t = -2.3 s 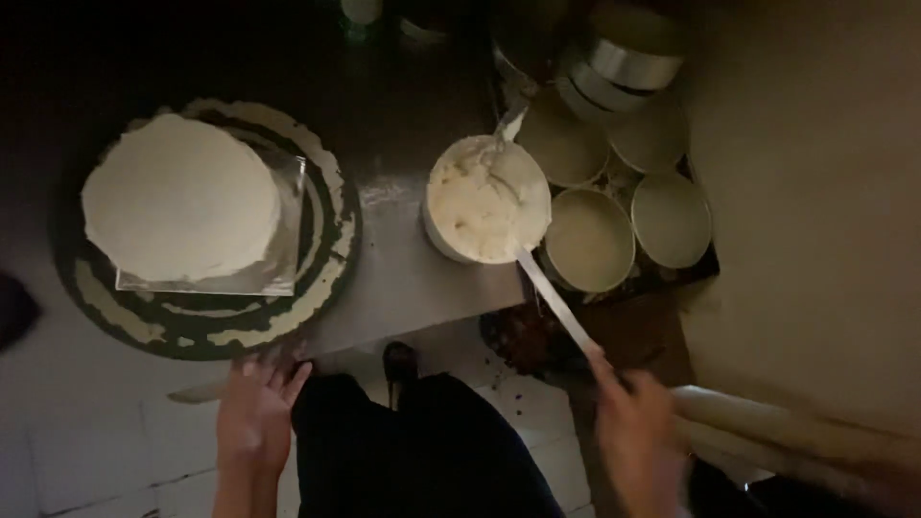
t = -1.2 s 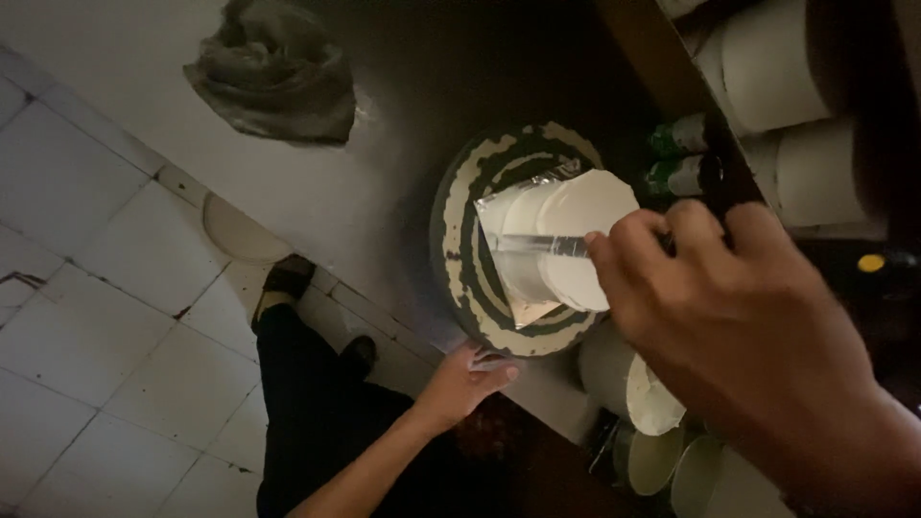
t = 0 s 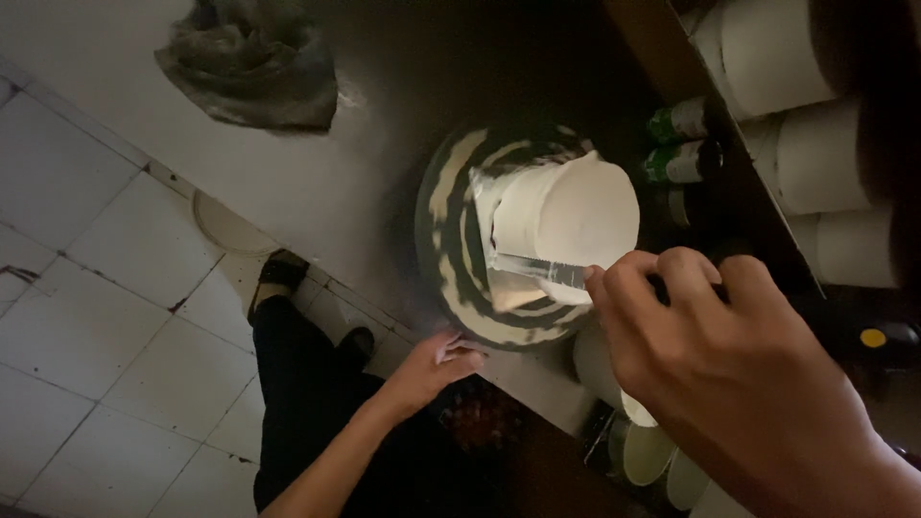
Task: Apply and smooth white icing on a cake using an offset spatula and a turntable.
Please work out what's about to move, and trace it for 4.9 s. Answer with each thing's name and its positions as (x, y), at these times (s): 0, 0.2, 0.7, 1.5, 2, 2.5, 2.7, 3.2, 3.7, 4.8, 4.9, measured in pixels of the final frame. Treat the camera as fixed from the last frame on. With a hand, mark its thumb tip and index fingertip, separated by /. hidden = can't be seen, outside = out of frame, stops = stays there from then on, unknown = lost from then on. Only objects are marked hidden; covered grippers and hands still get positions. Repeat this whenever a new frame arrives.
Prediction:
metal offset spatula: (561, 272) (560, 278) (556, 278) (559, 284) (559, 282) (562, 287) stops
left hand: (476, 359)/(484, 342) (451, 318)/(449, 320) (470, 353)/(478, 336) (426, 293)/(435, 283) (447, 321)/(452, 310) (463, 339)/(456, 335) (413, 273)/(409, 246) (425, 291)/(436, 274) (420, 290)/(429, 263) (412, 278)/(401, 243) (403, 266)/(393, 230)
right hand: (659, 264)/(673, 270) (650, 275)/(651, 254) (654, 288)/(620, 253) (654, 296)/(629, 263) (655, 290)/(631, 261) (653, 300)/(638, 275) (659, 288)/(667, 287) (662, 300)/(622, 268) (653, 315)/(637, 272) (670, 305)/(624, 269) (666, 310)/(623, 269)

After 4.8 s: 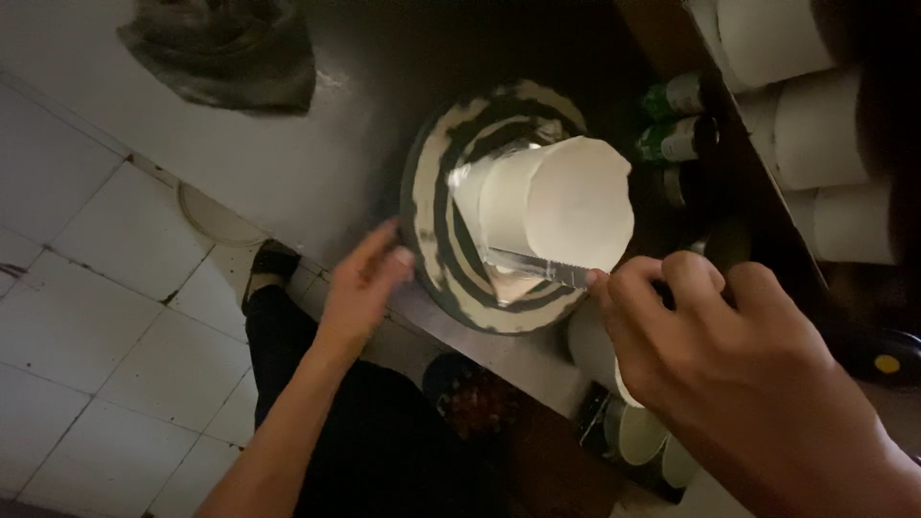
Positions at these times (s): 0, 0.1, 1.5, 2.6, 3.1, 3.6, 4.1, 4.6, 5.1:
metal offset spatula: (564, 272) (562, 268) (655, 379) (581, 406) (564, 355) stops
white iced cake on foil board: (557, 207) (556, 205) (537, 181) (508, 186) (500, 191) (512, 196) stops
left hand: (405, 261)/(395, 225) (395, 249)/(385, 213) (412, 287)/(402, 230) (382, 240)/(397, 223) (382, 273)/(388, 254) (368, 242)/(367, 198) (380, 274)/(375, 235) (391, 298)/(383, 254) (392, 274)/(368, 222)
right hand: (675, 283)/(624, 246) (671, 289)/(623, 246) (720, 441)/(691, 383) (601, 448)/(607, 431) (589, 392)/(588, 369) (583, 393)/(586, 370) (580, 390)/(583, 372) (587, 392)/(589, 373) (587, 393)/(587, 370)

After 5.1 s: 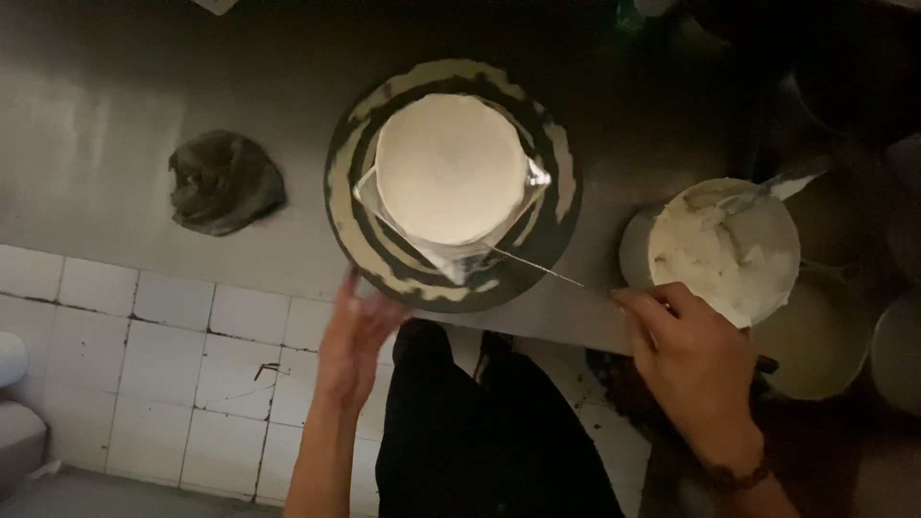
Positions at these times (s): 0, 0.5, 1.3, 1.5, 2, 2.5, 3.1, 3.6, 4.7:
metal offset spatula: (584, 285) (586, 284) (717, 402) (637, 334) (567, 241) (533, 280) (515, 286) (515, 288) (555, 298)
worn dark round turntable: (453, 186) (451, 188) (402, 176) (409, 179) (413, 185) (409, 176) (405, 168) (409, 167) (398, 172)
white iced cake on foil board: (450, 173) (446, 172) (384, 151) (394, 151) (413, 156) (404, 144) (397, 140) (405, 141) (393, 140)
left hand: (357, 300)/(360, 263) (362, 312)/(365, 276) (386, 303)/(398, 282) (326, 287)/(338, 259) (315, 252)/(312, 235) (355, 300)/(369, 279) (406, 309)/(419, 301) (394, 294)/(397, 276) (387, 310)/(389, 279)
right hand: (637, 316)/(621, 291) (636, 312)/(628, 297) (758, 464)/(760, 447) (672, 396)/(680, 375) (592, 280)/(598, 269) (560, 324)/(563, 301) (551, 331)/(553, 312) (549, 337)/(549, 316) (593, 371)/(601, 345)

